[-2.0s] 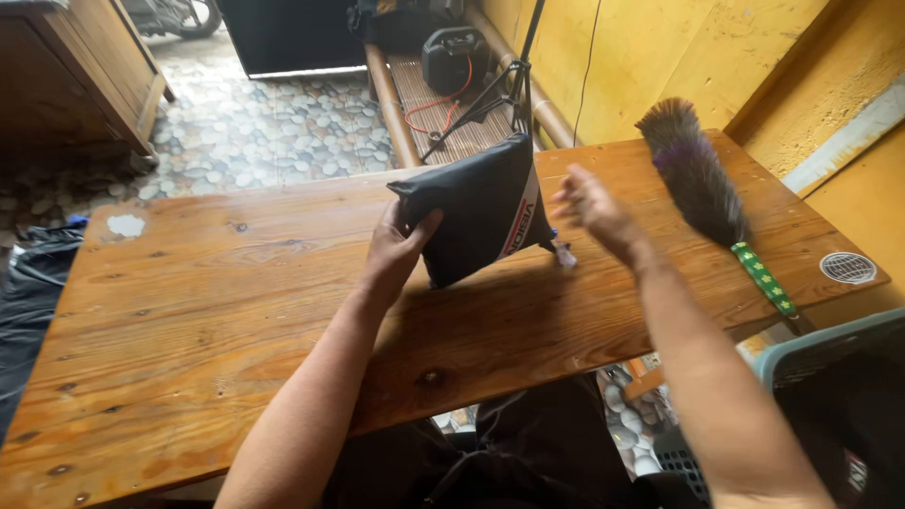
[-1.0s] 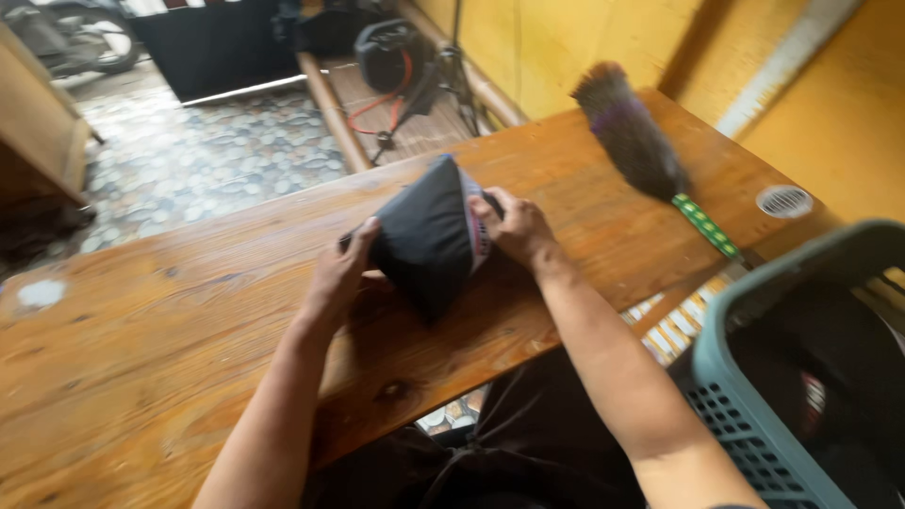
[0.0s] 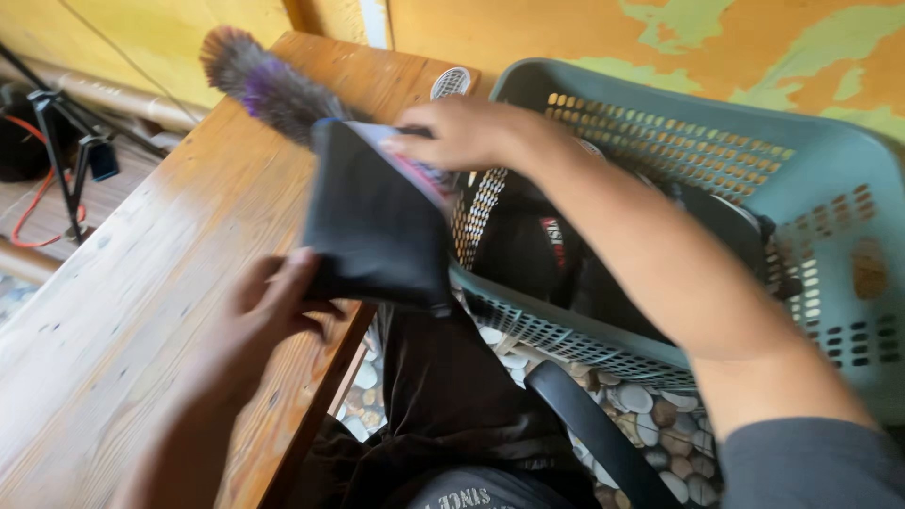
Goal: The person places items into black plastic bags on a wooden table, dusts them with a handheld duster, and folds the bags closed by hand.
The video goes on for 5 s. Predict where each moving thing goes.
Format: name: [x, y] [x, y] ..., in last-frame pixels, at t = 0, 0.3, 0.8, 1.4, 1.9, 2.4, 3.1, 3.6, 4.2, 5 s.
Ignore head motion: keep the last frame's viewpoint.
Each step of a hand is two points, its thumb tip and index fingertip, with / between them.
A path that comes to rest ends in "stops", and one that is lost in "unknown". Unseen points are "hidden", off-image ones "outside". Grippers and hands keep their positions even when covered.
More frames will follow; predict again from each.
black pouch with red and white label: [379, 215] [603, 187] [639, 202] [605, 183] hidden hidden hidden hidden hidden hidden
left hand: [307, 259]/[316, 274] [556, 205]/[537, 223] [606, 269]/[614, 221] [531, 270]/[520, 249] outside outside outside outside outside outside
right hand: [389, 145]/[412, 150] [619, 118]/[616, 109] [605, 224]/[639, 173] [597, 232]/[610, 166] [265, 335]/[234, 304] outside outside outside outside outside

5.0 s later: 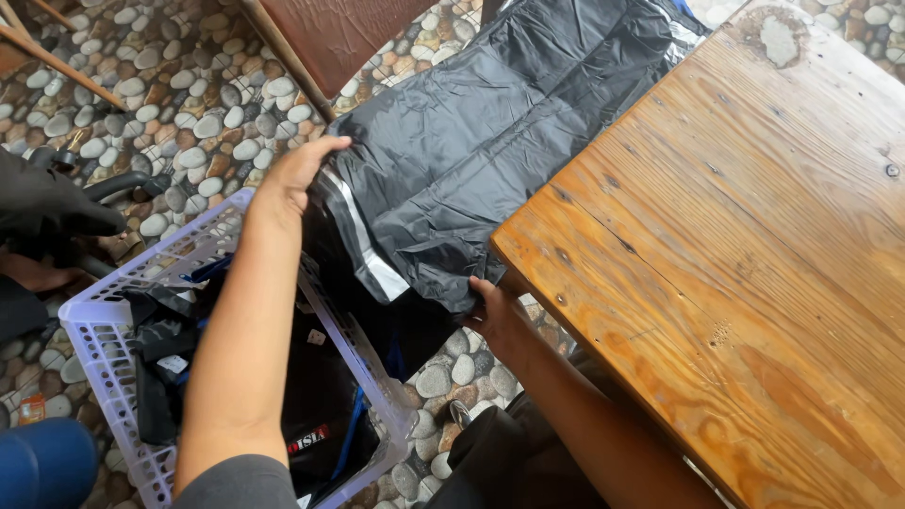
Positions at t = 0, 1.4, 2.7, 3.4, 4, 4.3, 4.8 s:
black plastic rainwear with silver stripe: [488, 148] [412, 205] [621, 265] outside stops
left hand: [354, 144]/[354, 149] [292, 245]/[266, 241] [259, 129]/[279, 101] outside outside outside [874, 465]/outside
right hand: [468, 275]/[470, 282] [445, 258]/[464, 267] [865, 333]/[852, 330] outside outside outside outside

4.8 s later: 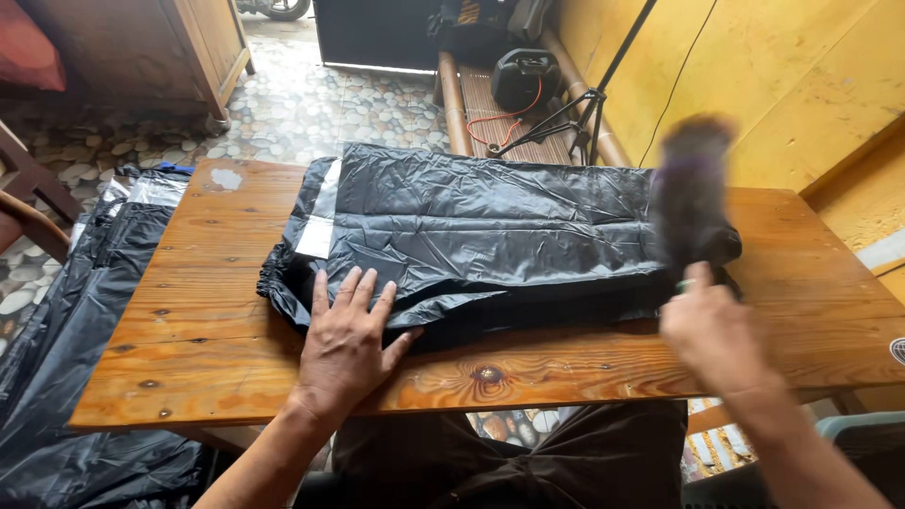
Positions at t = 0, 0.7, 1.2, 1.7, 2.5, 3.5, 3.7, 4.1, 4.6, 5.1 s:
feather duster with green handle: [689, 219] [411, 286] [724, 258] [639, 258] [788, 272] [729, 330] [639, 310] [548, 301] [685, 298] [584, 306]
black plastic rainwear with silver stripe: [495, 240] [495, 240] [495, 240] [495, 240] [495, 240] [526, 233] [528, 228] [522, 230] [522, 229] [520, 242]
left hand: [418, 333]/[393, 283] [398, 338]/[378, 307] [404, 335]/[382, 296] [402, 334]/[381, 296] [493, 312]/[498, 261] [478, 148]/[497, 146] [469, 157]/[486, 156] [463, 167]/[477, 169] [485, 158]/[498, 161] [488, 152]/[498, 156]
right hand: [687, 302]/[701, 272] [471, 404]/[456, 352] [686, 334]/[698, 307] [622, 339]/[634, 311] [774, 342]/[753, 340] [703, 411]/[699, 420] [623, 393]/[616, 374] [544, 396]/[550, 345] [663, 364]/[663, 346] [563, 398]/[577, 363]

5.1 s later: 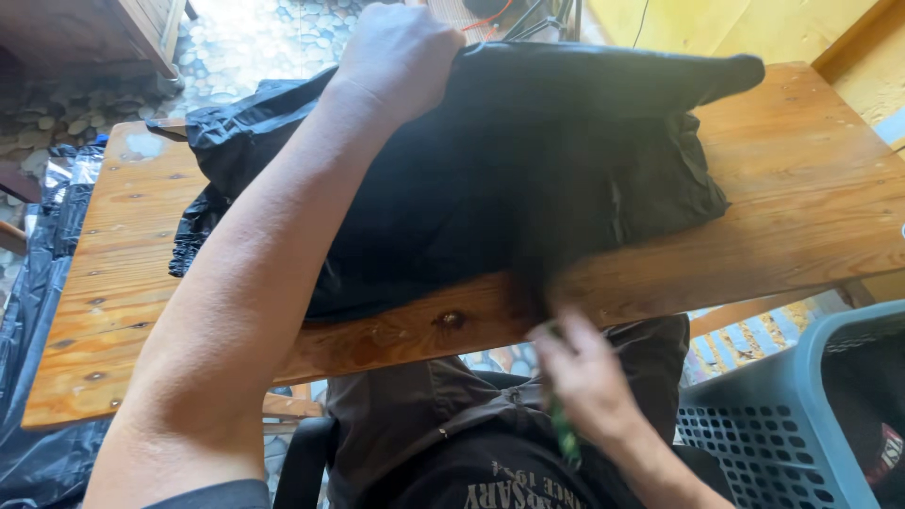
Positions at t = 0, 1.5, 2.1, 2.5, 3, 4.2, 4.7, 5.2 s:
feather duster with green handle: [544, 233] [496, 222] [804, 157] [809, 134] [752, 60] stops
black plastic rainwear with silver stripe: [460, 170] [446, 180] [446, 180] [446, 180] [446, 180] [508, 197] [441, 174] [483, 193]
left hand: [421, 62]/[435, 67] [435, 272]/[422, 221] [422, 282]/[409, 239] [378, 292]/[386, 250] [383, 297]/[386, 235] [270, 218]/[250, 215] [245, 121]/[248, 48] [336, 101]/[319, 88]
right hand: [535, 333]/[553, 292] [518, 339]/[511, 284] [778, 205]/[795, 189] [790, 212]/[829, 158] [635, 238]/[604, 191] [767, 136]/[762, 125] unknown

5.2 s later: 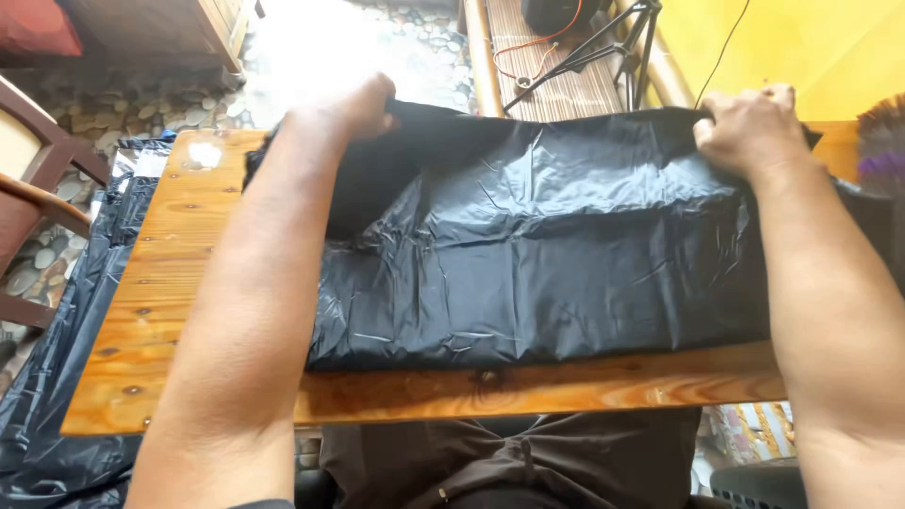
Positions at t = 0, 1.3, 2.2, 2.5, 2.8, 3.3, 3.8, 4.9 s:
feather duster with green handle: [885, 167] [885, 167] [880, 228] [878, 245] [458, 309] [404, 303] [390, 312] outside
left hand: [395, 124]/[379, 108] [391, 167]/[374, 137] [359, 169]/[347, 140] [344, 173]/[334, 141] [330, 153]/[331, 137] [296, 128]/[312, 129] [323, 175]/[331, 138] [338, 182]/[321, 142]
right hand: [703, 119]/[710, 123] [696, 167]/[710, 151] unknown

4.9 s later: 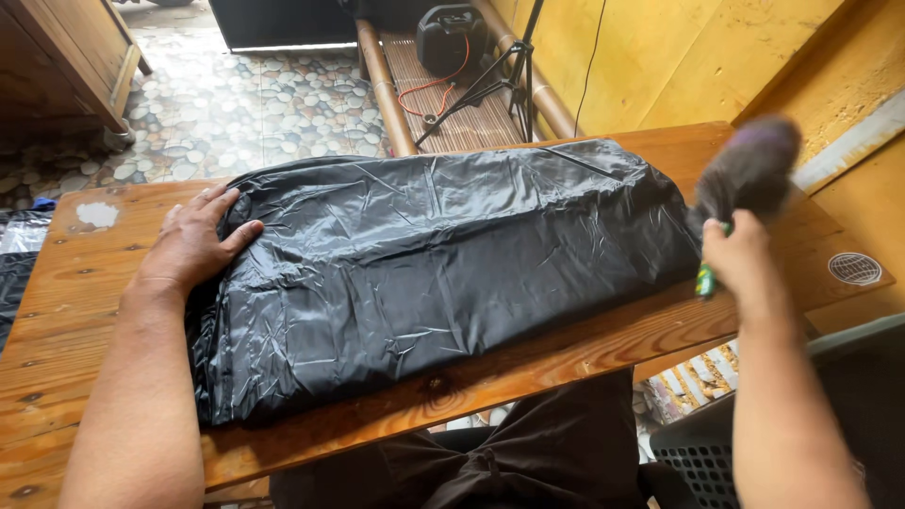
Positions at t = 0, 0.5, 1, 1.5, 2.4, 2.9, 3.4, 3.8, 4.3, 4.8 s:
feather duster with green handle: [735, 191] [727, 186] [758, 177] stops
black plastic rainwear with silver stripe: [445, 271] [445, 271] [476, 247] [466, 249] [461, 235] [484, 123] [467, 267] [478, 276] [479, 259] [453, 263]
left hand: [259, 227]/[236, 191] [255, 223]/[226, 178] [283, 198]/[237, 166] [283, 203]/[281, 185] [251, 187]/[263, 168] [196, 220]/[202, 176] [253, 391]/[298, 341] [250, 324]/[268, 297] [287, 257]/[256, 241] [411, 227]/[382, 213]
right hand: [711, 222]/[722, 227] [773, 258]/[782, 244] [618, 158]/[647, 150] [614, 172]/[613, 175] [648, 162]/[638, 144] [794, 103]/[735, 123] [709, 269]/[674, 249] [730, 221]/[725, 215] [667, 211]/[668, 221] [654, 210]/[664, 211]

